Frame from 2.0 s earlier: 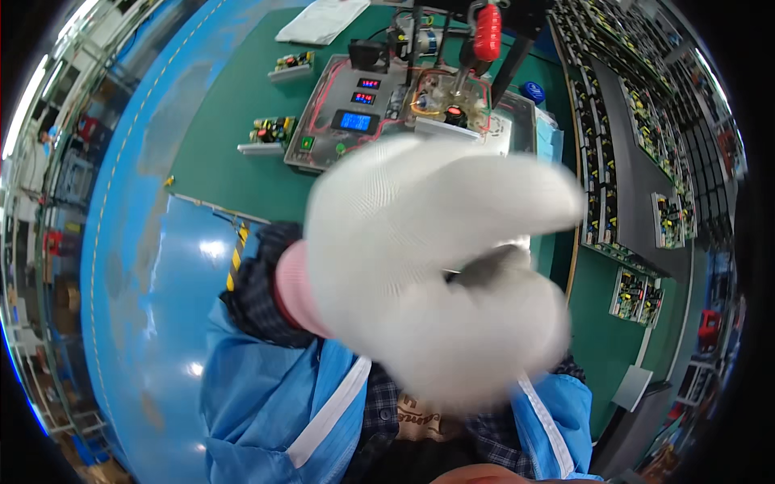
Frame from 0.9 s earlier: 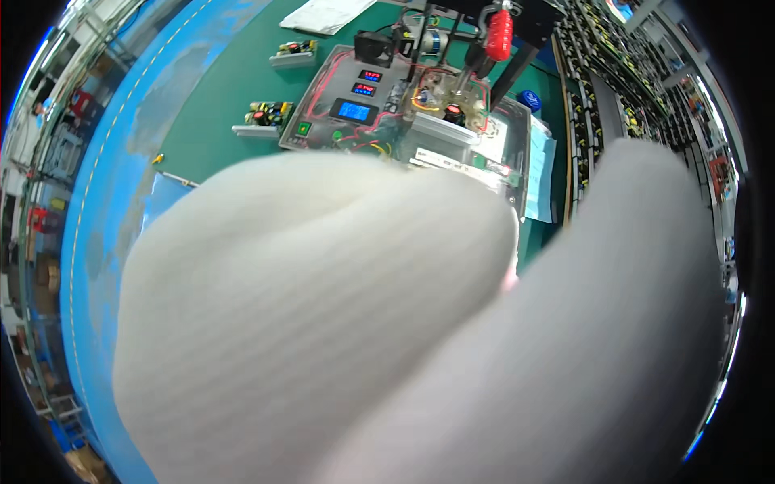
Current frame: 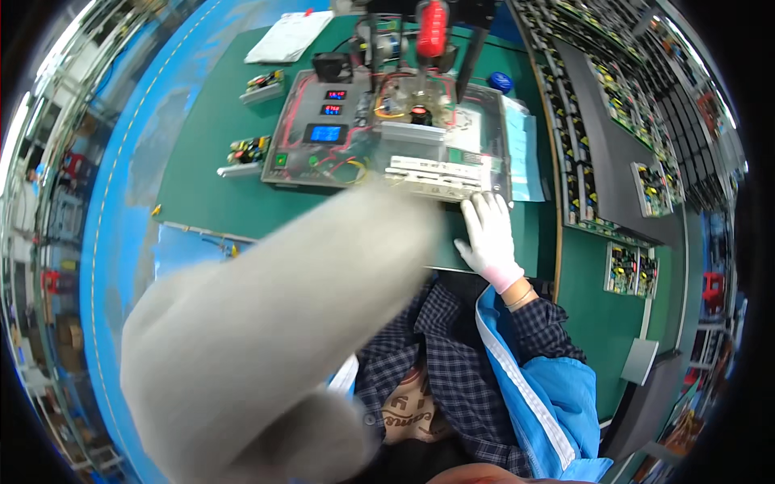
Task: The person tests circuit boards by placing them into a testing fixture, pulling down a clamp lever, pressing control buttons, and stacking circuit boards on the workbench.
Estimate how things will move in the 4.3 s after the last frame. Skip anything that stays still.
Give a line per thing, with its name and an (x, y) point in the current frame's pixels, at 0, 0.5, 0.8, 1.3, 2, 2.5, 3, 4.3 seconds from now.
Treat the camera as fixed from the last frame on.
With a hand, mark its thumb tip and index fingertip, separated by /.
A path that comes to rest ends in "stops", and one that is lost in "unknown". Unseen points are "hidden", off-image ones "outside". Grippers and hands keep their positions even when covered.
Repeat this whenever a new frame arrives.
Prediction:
left hand: (402, 356)/(422, 331) (430, 317)/(447, 295) (438, 304)/(452, 287) (402, 386)/(426, 365) (417, 244)/(418, 206) (411, 238)/(400, 201) (411, 223)/(399, 191) (406, 222)/(396, 186)
right hand: (462, 240)/(466, 200) (460, 214)/(464, 192) (465, 235)/(467, 199) (461, 230)/(466, 198) (461, 237)/(463, 199) (461, 223)/(457, 187) unknown

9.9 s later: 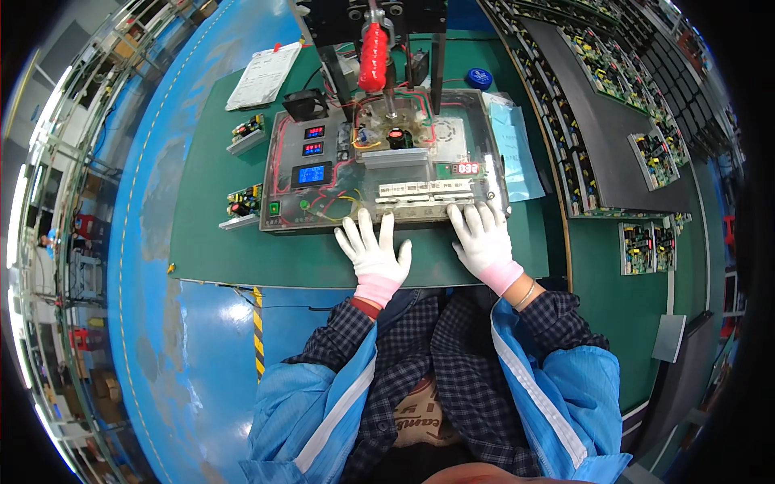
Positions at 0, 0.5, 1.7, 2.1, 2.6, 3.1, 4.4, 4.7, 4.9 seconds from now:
right hand: (461, 239)/(454, 204) (457, 229)/(449, 201) (450, 220)/(444, 200) (450, 222)/(444, 199) unknown

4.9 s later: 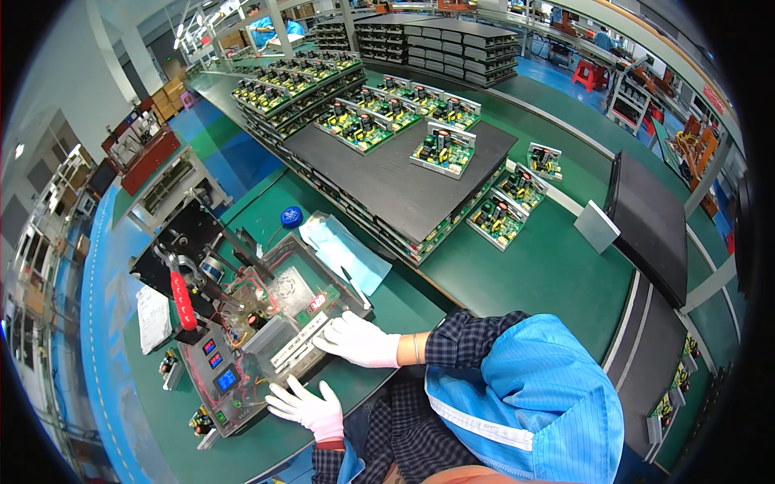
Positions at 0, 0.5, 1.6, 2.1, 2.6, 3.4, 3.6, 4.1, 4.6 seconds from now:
green circuit board with metal heat sink: (545, 161) (545, 161) (545, 161) (545, 161) (545, 161) (545, 161) (545, 161) (545, 161) (571, 179)
right hand: (336, 347)/(318, 337) (340, 344)/(320, 333) (342, 321)/(338, 313) (344, 307)/(347, 300) (341, 332)/(339, 320) (341, 341)/(328, 329) (346, 342)/(341, 329) (442, 266)/(427, 240) (556, 158)/(562, 156)

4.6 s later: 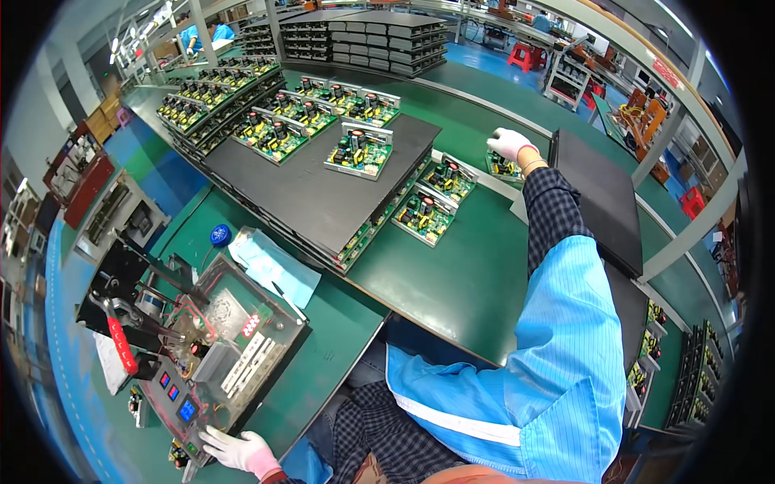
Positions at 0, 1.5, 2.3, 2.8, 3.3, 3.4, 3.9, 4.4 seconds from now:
green circuit board with metal heat sink: (505, 163) (431, 113) (335, 202) (335, 202) (330, 203) (330, 204) (336, 189) (322, 165)
right hand: (487, 144)/(494, 140) (441, 97)/(444, 98) (332, 170)/(339, 158) (346, 179)/(356, 172) (352, 189)/(361, 181) (355, 189)/(364, 182) (357, 174)/(371, 167) (343, 150)/(358, 144)

